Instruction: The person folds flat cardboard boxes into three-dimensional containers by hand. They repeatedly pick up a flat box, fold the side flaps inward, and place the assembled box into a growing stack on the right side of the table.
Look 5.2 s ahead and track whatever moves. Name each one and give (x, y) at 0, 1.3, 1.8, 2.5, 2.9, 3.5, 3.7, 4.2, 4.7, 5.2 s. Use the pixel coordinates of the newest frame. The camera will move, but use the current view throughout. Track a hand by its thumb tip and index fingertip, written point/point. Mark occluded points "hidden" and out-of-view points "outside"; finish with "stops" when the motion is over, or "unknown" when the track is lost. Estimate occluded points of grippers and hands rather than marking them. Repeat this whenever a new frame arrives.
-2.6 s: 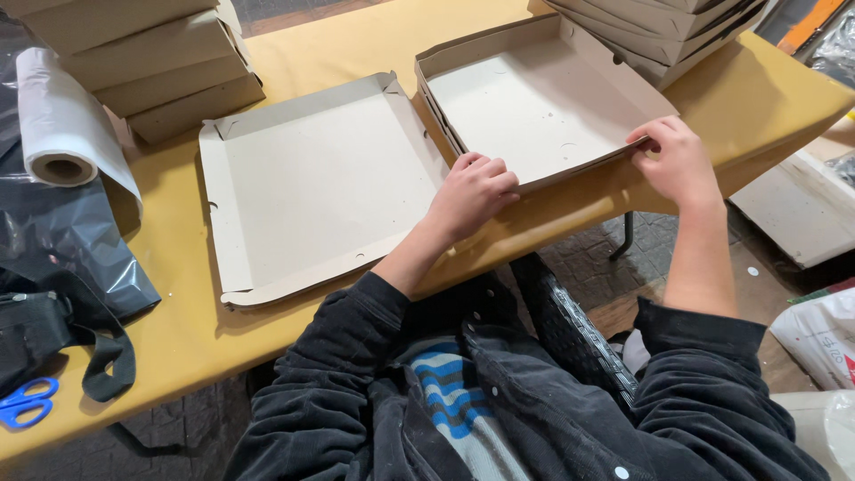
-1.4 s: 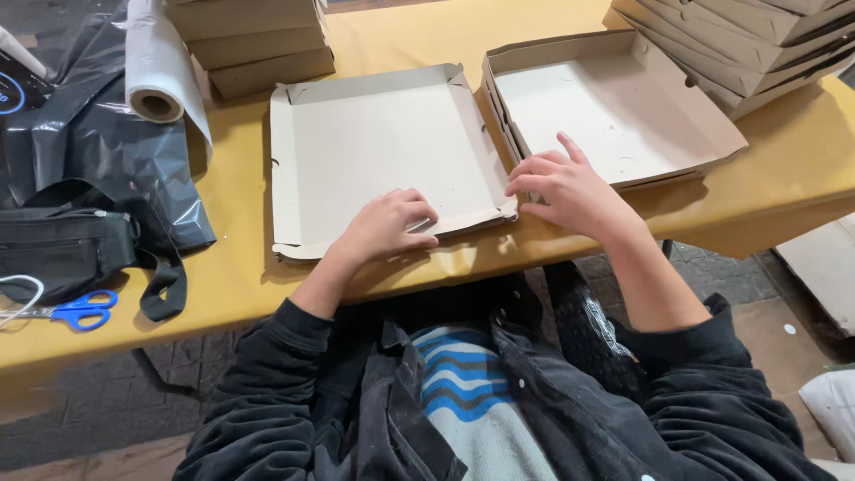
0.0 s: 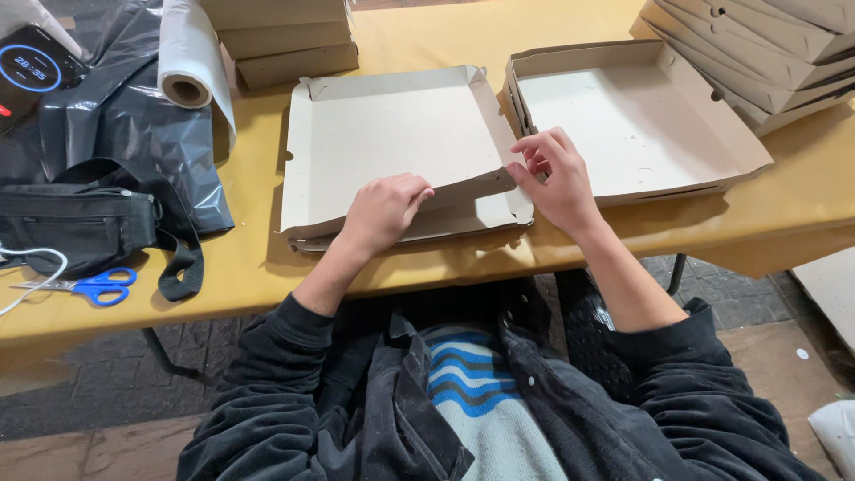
left hand: (429, 192)/(424, 198) (428, 222)/(424, 218) (307, 242)/(320, 234) (379, 267)/(384, 265) (425, 253)/(439, 244) (425, 239)/(434, 222) (433, 242)/(437, 231) (432, 258)/(442, 220) (412, 238)/(419, 212) (369, 225)/(368, 223)
right hand: (511, 161)/(514, 148) (509, 186)/(508, 182) (511, 183)/(508, 187) (502, 195)/(493, 170) (480, 228)/(462, 190) (446, 247)/(436, 248) (448, 250)/(442, 248) (444, 240)/(438, 236) (436, 244)/(434, 214) (487, 215)/(487, 205)

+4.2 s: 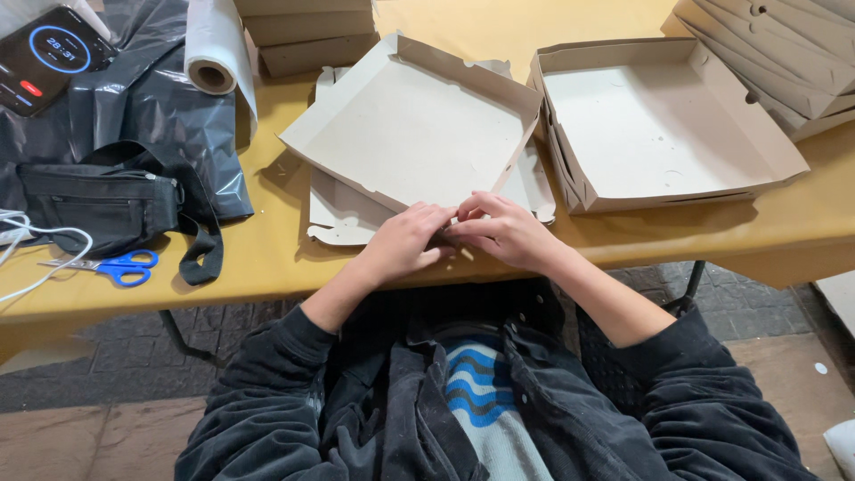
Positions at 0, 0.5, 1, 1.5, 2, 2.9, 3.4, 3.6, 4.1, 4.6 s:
brown cardboard box tray: (415, 131) (419, 134) (421, 139) (427, 141) (417, 157) (415, 141) (416, 141) (416, 144) stops
left hand: (448, 253)/(460, 215) (429, 232)/(437, 206) (385, 217)/(385, 215) (386, 229)/(387, 220) (419, 292)/(443, 255) (427, 252)/(439, 234) (407, 227)/(403, 222) (414, 230)/(411, 226) (394, 225)/(391, 219) (348, 229)/(349, 220)
right hand: (461, 236)/(455, 231) (453, 238)/(453, 208) (506, 212)/(506, 202) (519, 195)/(518, 181) (515, 196)/(512, 171) (446, 249)/(432, 242) (444, 252)/(435, 247) (443, 255)/(435, 247) (445, 260)/(449, 245) (504, 217)/(492, 204)

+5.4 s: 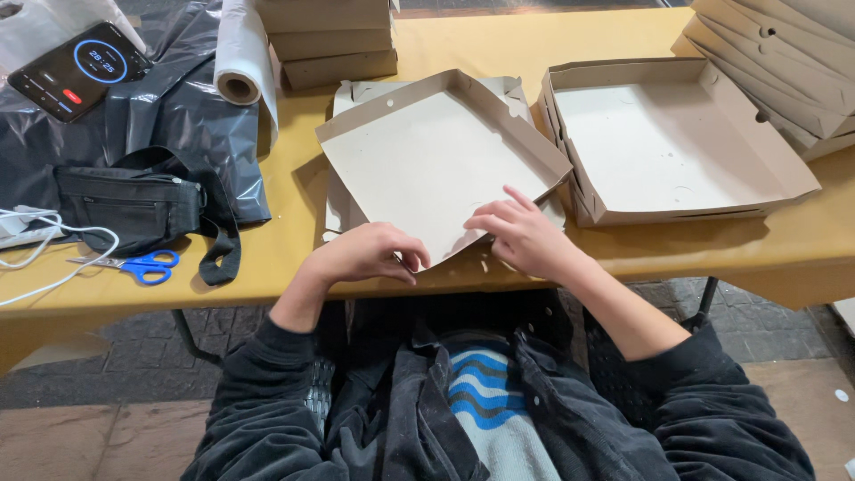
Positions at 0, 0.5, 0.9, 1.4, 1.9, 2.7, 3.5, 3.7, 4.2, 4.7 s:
brown cardboard box tray: (438, 166) (443, 164) (440, 162) (440, 164) (438, 163) (443, 146) (662, 93) (706, 100) (690, 116) (692, 121)
left hand: (415, 285)/(425, 268) (423, 276)/(433, 266) (412, 282)/(441, 251) (422, 293)/(442, 244) (428, 290)/(428, 265) (406, 244)/(408, 236) (598, 214)/(603, 204) (626, 201)/(641, 191) (624, 206)/(630, 200) (630, 206)/(635, 199)
right hand: (500, 236)/(468, 228) (440, 282)/(425, 271) (427, 289)/(417, 275) (416, 275)/(414, 260) (438, 268)/(445, 252) (544, 185)/(549, 180) (769, 157)/(769, 151) (810, 172)/(810, 161) (779, 184)/(779, 175) (788, 184)/(795, 179)

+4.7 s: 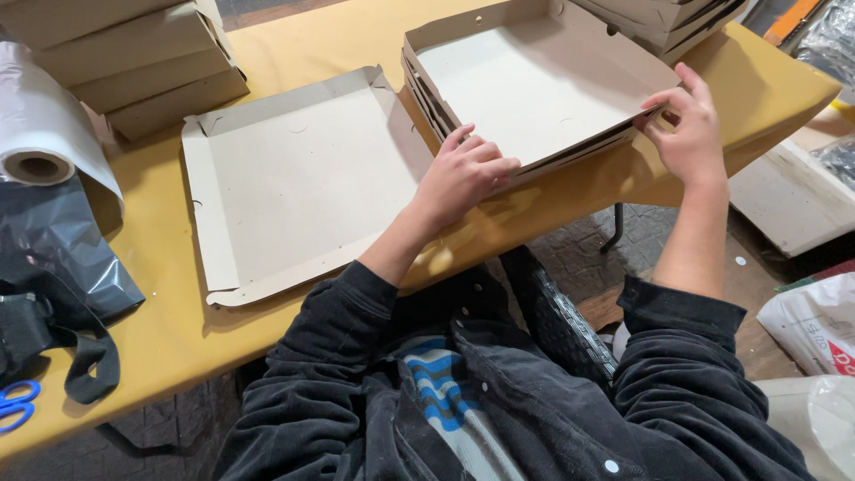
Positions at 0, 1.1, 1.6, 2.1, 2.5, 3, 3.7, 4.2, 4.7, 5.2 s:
brown cardboard box tray: (307, 182) (307, 182) (307, 182) (307, 182) (307, 182) (313, 181) (303, 171) (290, 165) (295, 173) (300, 174)
left hand: (511, 178)/(512, 171) (503, 176)/(500, 179) (498, 189)/(487, 185) (496, 194)/(488, 185) (484, 209)/(490, 167) (364, 276)/(365, 248) (324, 241)/(325, 237) (294, 220)/(297, 218) (324, 232)/(326, 229) (327, 232)/(330, 229)
right hand: (639, 116)/(644, 110) (641, 114)/(645, 104) (672, 104)/(664, 85) (663, 113)/(642, 105) (651, 111)/(624, 94) (502, 145)/(480, 137) (432, 190)/(421, 166) (442, 163)/(429, 143) (415, 176)/(400, 154) (420, 174)/(408, 141)

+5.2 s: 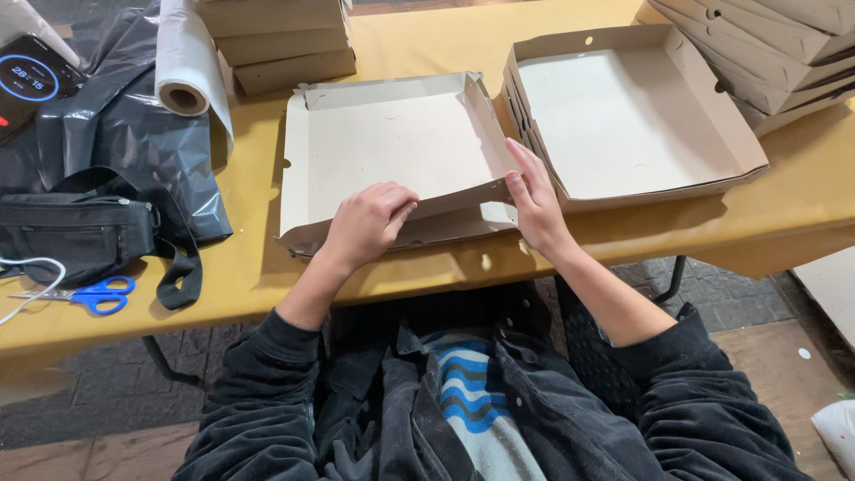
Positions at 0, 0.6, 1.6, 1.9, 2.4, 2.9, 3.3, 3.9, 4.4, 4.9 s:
brown cardboard box tray: (397, 151) (396, 151) (402, 147) (405, 148) (404, 149) (371, 160) (377, 162) (378, 155) (380, 156) (383, 160)
left hand: (412, 207)/(414, 206) (412, 209)/(414, 207) (419, 213)/(422, 210) (408, 228)/(411, 214) (324, 261)/(330, 252) (366, 283)/(368, 274) (399, 275)/(429, 267) (406, 260)/(408, 238) (390, 241)/(387, 235) (377, 236)/(374, 231)
right hand: (511, 173)/(506, 140) (502, 179)/(500, 145) (508, 177)/(509, 139) (523, 169)/(522, 137) (536, 164)/(542, 162) (490, 188)/(495, 161) (463, 227)/(453, 209) (432, 270)/(414, 262) (431, 265)/(418, 255) (434, 260)/(426, 249)

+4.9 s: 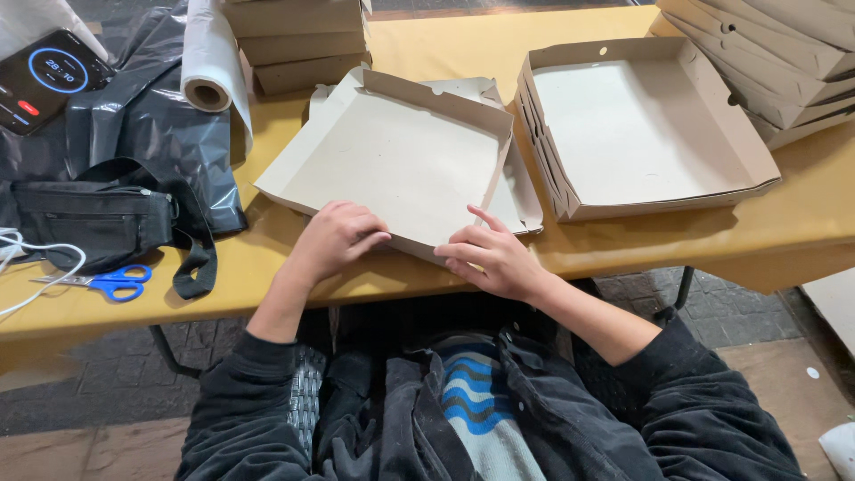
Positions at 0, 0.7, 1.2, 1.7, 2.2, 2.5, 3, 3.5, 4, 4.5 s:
brown cardboard box tray: (397, 163) (406, 168) (385, 183) (393, 163) (394, 159) (398, 161) (401, 163) (391, 167) (372, 177) (387, 179)
left hand: (388, 237)/(385, 232) (342, 262)/(338, 250) (331, 308)/(369, 293) (392, 267)/(396, 256) (393, 256)/(394, 250) (420, 267)/(424, 255) (422, 279)/(427, 255) (379, 249)/(372, 242) (385, 253)/(375, 244) (375, 251)/(367, 243)
right hand: (444, 263)/(437, 252) (498, 217)/(488, 209) (510, 204)/(502, 189) (484, 223)/(473, 202) (451, 269)/(437, 259) (445, 277)/(433, 269) (444, 276)/(428, 269) (424, 269)/(412, 264) (429, 263)/(420, 259) (435, 259)/(427, 251)

